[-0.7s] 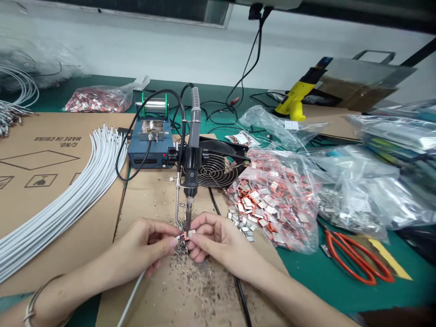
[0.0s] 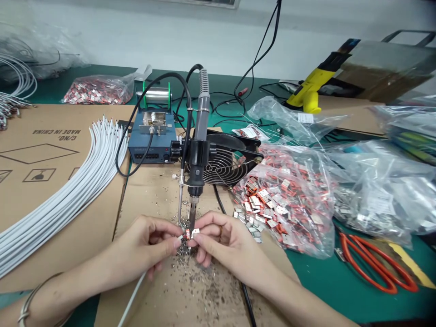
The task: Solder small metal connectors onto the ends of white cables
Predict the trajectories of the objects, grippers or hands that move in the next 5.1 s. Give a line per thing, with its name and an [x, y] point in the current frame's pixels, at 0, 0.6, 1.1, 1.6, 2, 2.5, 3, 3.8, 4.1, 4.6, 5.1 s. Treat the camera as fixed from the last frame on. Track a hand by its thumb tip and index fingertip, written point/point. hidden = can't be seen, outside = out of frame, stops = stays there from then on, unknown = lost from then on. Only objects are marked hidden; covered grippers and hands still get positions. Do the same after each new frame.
white cable: [134, 293] [136, 296] [135, 297] [136, 298] [135, 298] [134, 295] [133, 296] [123, 301] [125, 300] [126, 297] [125, 303]
right hand: [190, 234]/[193, 230] [193, 234]/[195, 231] [188, 252]/[192, 233] [187, 242]/[191, 232] [193, 233]/[191, 229] [194, 238]/[193, 233] stops

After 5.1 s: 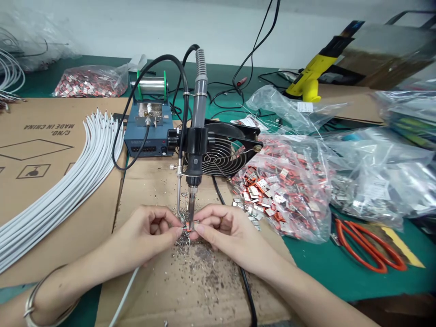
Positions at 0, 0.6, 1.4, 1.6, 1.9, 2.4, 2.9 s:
right hand: [191, 229]/[191, 223] [190, 231]/[191, 224] [194, 230]/[191, 228] [191, 232]/[190, 226] [191, 230]/[192, 228] stops

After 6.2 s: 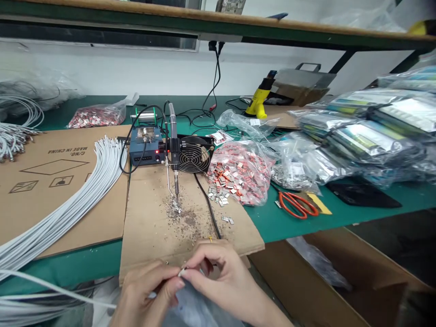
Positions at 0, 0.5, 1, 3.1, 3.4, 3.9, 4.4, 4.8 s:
white cable: [68, 292] [62, 286] [61, 285] [165, 231] [136, 250] [140, 241] [141, 240] [142, 236]
small metal connector: hidden hidden hidden hidden [186, 209] [182, 202] [182, 199] [182, 197]
left hand: [182, 275]/[187, 282] [175, 268]/[174, 289] [176, 276]/[172, 306] [168, 227]/[163, 230] [174, 203]/[173, 211] [177, 201]/[179, 208] [176, 202]/[176, 210] [176, 198]/[176, 208]
right hand: [182, 271]/[185, 275] [178, 271]/[175, 257] [172, 283]/[184, 280] [220, 186]/[217, 189] [183, 206]/[180, 207] [180, 202]/[180, 201] [180, 199]/[180, 199] [182, 196]/[181, 197]

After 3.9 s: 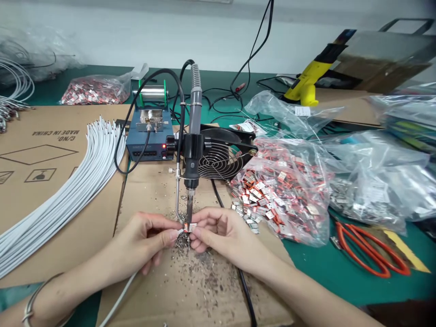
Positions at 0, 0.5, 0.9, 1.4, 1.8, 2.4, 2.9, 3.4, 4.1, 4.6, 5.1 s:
left hand: [185, 232]/[186, 233] [183, 232]/[181, 234] [184, 228]/[182, 234] [185, 232]/[180, 235] [182, 231]/[179, 234] [184, 232]/[180, 239] [185, 232]/[182, 239] stops

